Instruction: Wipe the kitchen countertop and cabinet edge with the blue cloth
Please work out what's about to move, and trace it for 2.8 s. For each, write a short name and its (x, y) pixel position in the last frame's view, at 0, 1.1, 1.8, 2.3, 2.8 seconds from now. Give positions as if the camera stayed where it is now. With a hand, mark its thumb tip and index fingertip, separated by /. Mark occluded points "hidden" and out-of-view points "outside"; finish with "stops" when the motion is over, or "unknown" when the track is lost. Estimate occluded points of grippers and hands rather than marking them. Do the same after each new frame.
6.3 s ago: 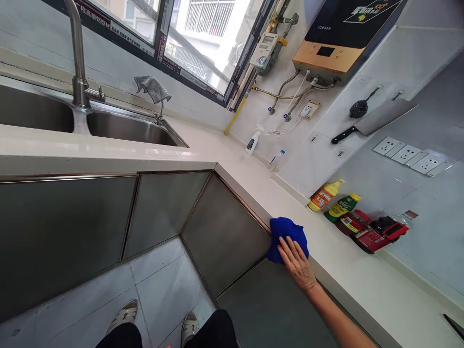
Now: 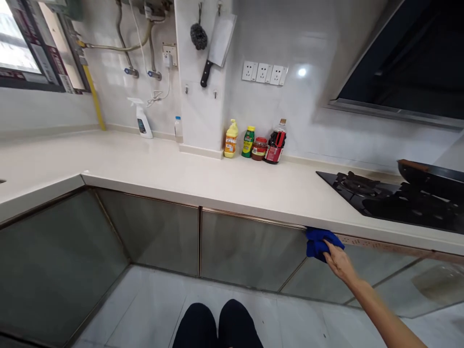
blue cloth: (322, 244) (231, 225) (242, 222) (297, 230) (345, 263)
right hand: (325, 250)/(320, 240) (230, 234)/(229, 227) (245, 231)/(244, 227) (302, 239)/(299, 234) (357, 263)/(353, 261)

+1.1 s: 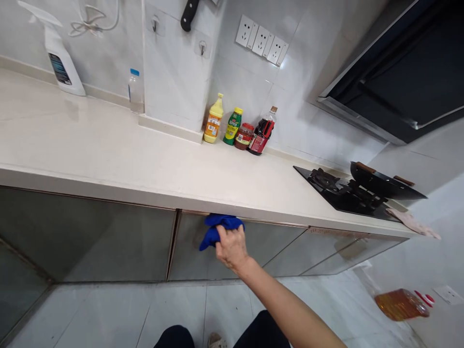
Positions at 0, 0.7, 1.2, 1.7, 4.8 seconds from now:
blue cloth: (220, 229) (234, 225) (287, 228) (322, 254) (362, 232)
right hand: (219, 242)/(217, 232) (238, 236)/(235, 231) (292, 238)/(288, 232) (333, 253)/(327, 250) (365, 236)/(366, 227)

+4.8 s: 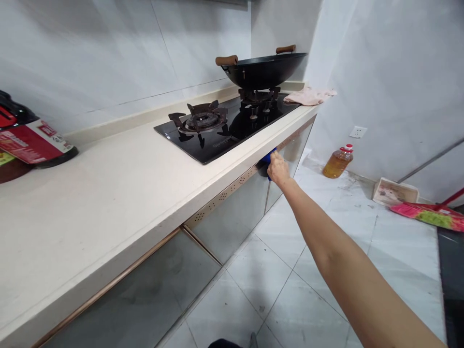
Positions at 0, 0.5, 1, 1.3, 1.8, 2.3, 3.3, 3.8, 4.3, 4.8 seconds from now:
blue cloth: (268, 161) (272, 168) (230, 198) (206, 220) (223, 302) (122, 202) (12, 285) outside (71, 254) (187, 187)
right hand: (272, 164)/(270, 151) (271, 167)/(270, 159) (235, 206)/(229, 197) (211, 231)/(204, 224) (224, 274)/(210, 278) (121, 164)/(121, 132) outside/(15, 260) unknown

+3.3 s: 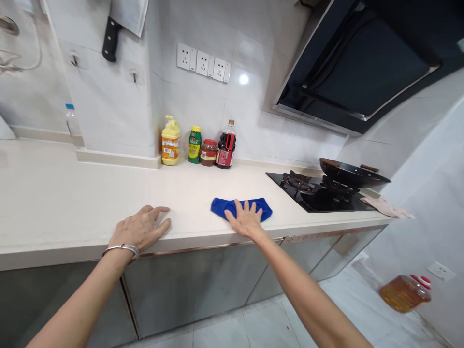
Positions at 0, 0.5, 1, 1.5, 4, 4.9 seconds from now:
blue cloth: (241, 209) (189, 212) (260, 211) (301, 213) (273, 215) (245, 201)
left hand: (169, 218)/(168, 210) (161, 207)/(158, 203) (160, 207)/(155, 211) (159, 209)/(154, 210) (164, 282)/(190, 305) (126, 214)/(121, 227)
right hand: (226, 211)/(237, 200) (166, 221)/(182, 203) (252, 213)/(254, 204) (295, 212)/(296, 206) (260, 213)/(266, 209) (229, 196)/(240, 194)

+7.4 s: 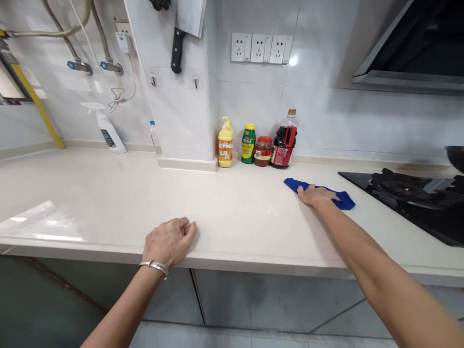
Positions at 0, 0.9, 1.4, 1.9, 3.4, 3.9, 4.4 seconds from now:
blue cloth: (320, 194) (226, 211) (301, 241) (413, 246) (354, 243) (424, 241) (322, 203)
left hand: (192, 224)/(185, 239) (188, 216)/(186, 229) unknown
right hand: (300, 186)/(313, 187) (209, 219)/(221, 203) (294, 254)/(292, 228) (404, 244)/(401, 232) (348, 252)/(348, 232) (416, 234)/(415, 229) (309, 198)/(320, 199)

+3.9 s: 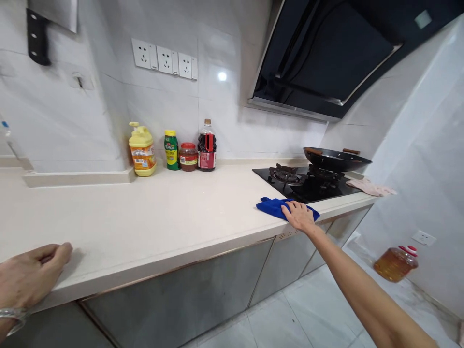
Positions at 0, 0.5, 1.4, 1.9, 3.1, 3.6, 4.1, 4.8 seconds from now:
blue cloth: (288, 210) (235, 198) (147, 239) (179, 239) (168, 203) (47, 233) (25, 267) (188, 228)
right hand: (283, 207)/(285, 203) (223, 196)/(235, 195) (134, 250)/(151, 228) (203, 225)/(199, 214) (250, 221)/(242, 212) stops

